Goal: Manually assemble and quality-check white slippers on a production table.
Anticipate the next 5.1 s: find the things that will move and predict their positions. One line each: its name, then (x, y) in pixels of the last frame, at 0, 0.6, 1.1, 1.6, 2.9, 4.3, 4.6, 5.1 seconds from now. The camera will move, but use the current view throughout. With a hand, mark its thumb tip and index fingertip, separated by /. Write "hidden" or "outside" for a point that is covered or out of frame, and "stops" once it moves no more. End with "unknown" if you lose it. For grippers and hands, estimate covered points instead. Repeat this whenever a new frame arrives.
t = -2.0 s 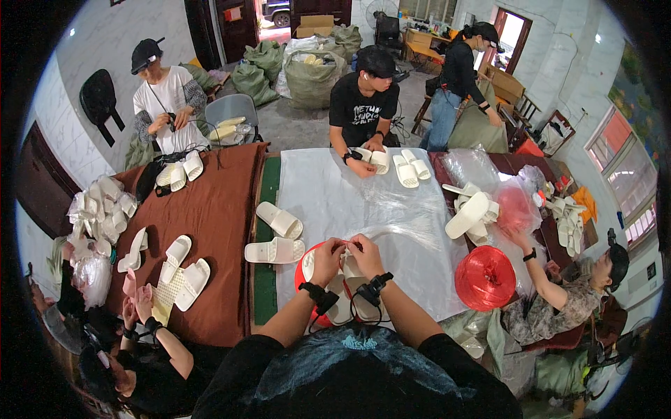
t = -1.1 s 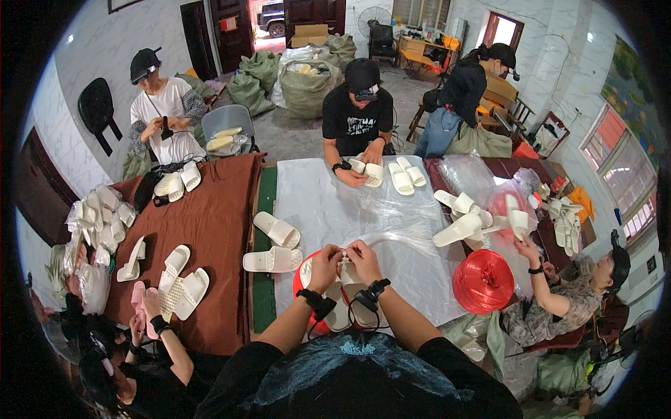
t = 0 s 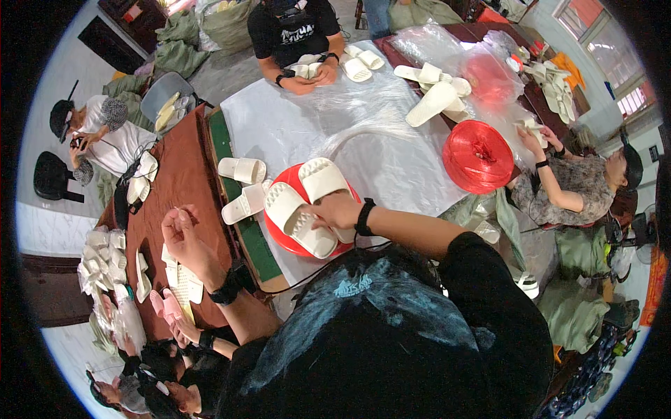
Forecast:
pair of white slippers: (312, 207) (439, 127) (486, 154) stops
white slipper: (244, 204) (244, 204) (244, 204) (244, 204) (234, 169) (283, 211) (290, 209) (297, 212)
white slipper: (242, 170) (242, 170) (242, 170) (242, 170) (252, 165) (337, 186) (337, 186) (329, 194)
left hand: (182, 212)/(181, 208) (212, 208)/(213, 206) (331, 197)/(331, 195) (325, 194)/(326, 193) (223, 173)/(219, 167) (262, 237)/(250, 228) (285, 250)/(272, 239) (302, 250)/(294, 245)
right hand: (315, 229)/(302, 211) (431, 142)/(445, 126) (450, 142)/(450, 132) (344, 199)/(338, 206) (422, 190)/(422, 197) (374, 163)/(372, 168) (361, 150)/(353, 148) (350, 158)/(341, 154)

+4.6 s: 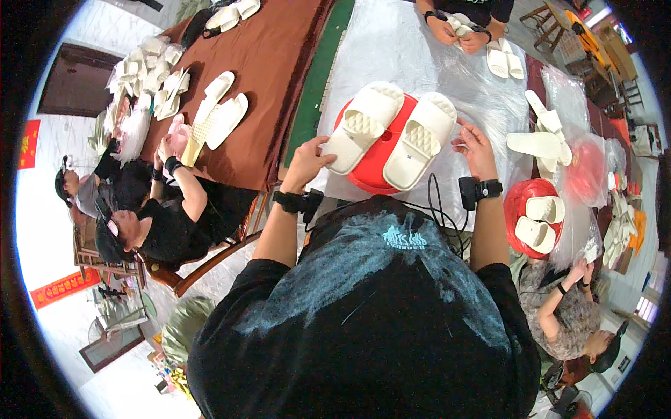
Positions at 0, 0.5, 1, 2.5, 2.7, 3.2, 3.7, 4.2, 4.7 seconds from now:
white slipper: (364, 127) (369, 134) (372, 136) (372, 136) (372, 136) (374, 132) (378, 133) (371, 149) (371, 149)
white slipper: (420, 140) (411, 141) (413, 141) (391, 121) stops
left hand: (332, 158)/(326, 140) (347, 169)/(343, 159) (356, 171)/(349, 167) (327, 130)/(326, 129) (332, 120)/(332, 119) (359, 96)/(355, 99) (371, 97)/(363, 91) (372, 68)/(373, 71) (417, 84)/(415, 87)
right hand: (464, 130)/(458, 122) (451, 128)/(445, 118) (445, 125)/(440, 126) (423, 191)/(423, 195) (411, 178)/(411, 182) (377, 139)/(375, 143) (370, 137)/(367, 139) (429, 174)/(424, 173) (425, 166)/(417, 174)

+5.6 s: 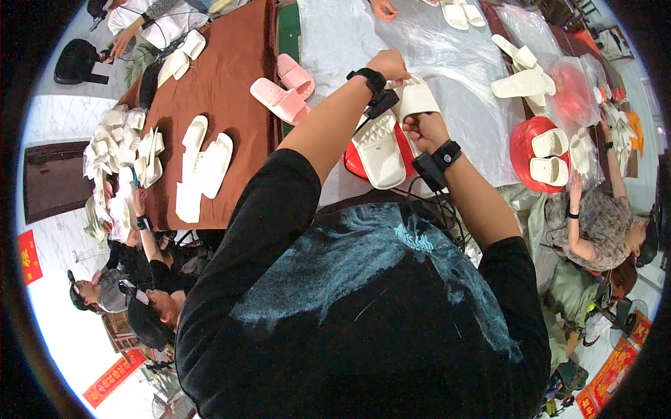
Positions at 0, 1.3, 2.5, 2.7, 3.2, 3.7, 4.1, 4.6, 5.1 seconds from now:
white slipper: (418, 108) (420, 106) (423, 135) (413, 127) (411, 126) (410, 126) (407, 128) stops
left hand: (409, 78)/(400, 79) (417, 84)/(401, 81) (404, 82)/(401, 80) (399, 82)/(396, 80) (392, 82)/(391, 78) (395, 84)/(393, 81) stops
right hand: (413, 113)/(408, 107) (409, 109)/(404, 108) (415, 76)/(411, 73) (402, 75)/(401, 74) (405, 74)/(403, 70) (405, 76)/(404, 75) (406, 78)/(404, 78) stops

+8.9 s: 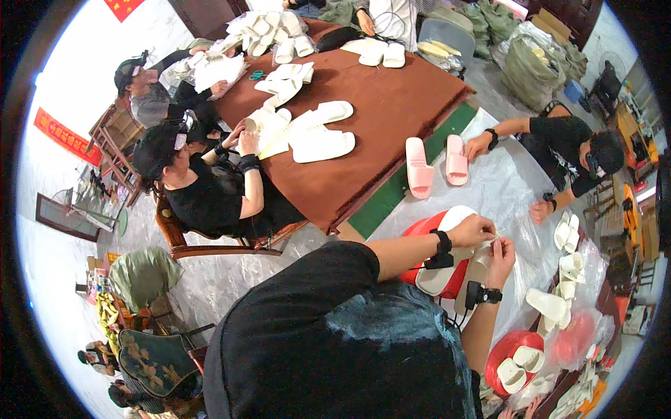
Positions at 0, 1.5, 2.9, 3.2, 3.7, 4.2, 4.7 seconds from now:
left hand: (490, 238)/(491, 235) (486, 236)/(485, 233) (482, 230)/(481, 230) (483, 231)/(481, 231) (481, 230)/(480, 230) (486, 231)/(484, 231) (464, 165)/(465, 168)
right hand: (499, 241)/(498, 242) (497, 241)/(496, 240) (489, 235)/(489, 235) (486, 236)/(487, 236) (486, 235)/(487, 234) (492, 238)/(492, 238) (529, 261)/(527, 253)

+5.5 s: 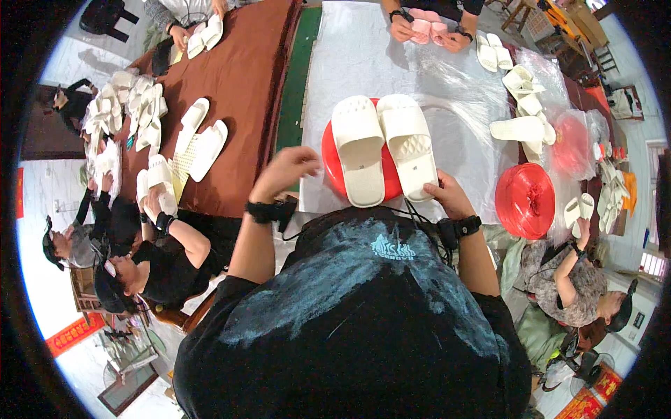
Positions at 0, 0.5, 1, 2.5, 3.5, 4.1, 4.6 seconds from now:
white slipper: (359, 150) (358, 147) (352, 141) (372, 119) (501, 171) (466, 352) (464, 323)
white slipper: (408, 146) (404, 145) (398, 139) (424, 130) (532, 214) (449, 377) (452, 354)
left hand: (317, 165)/(318, 166) (352, 188)/(353, 192) (360, 186)/(360, 188) (371, 159)/(372, 158) (418, 179)/(419, 178) (400, 178)/(400, 176) (401, 177)/(402, 176)
right hand: (425, 185)/(419, 174) (414, 185)/(409, 171) (402, 177)/(400, 161) (418, 176)/(421, 152) (491, 225)/(495, 216) (429, 359)/(434, 360) (425, 343)/(432, 343)

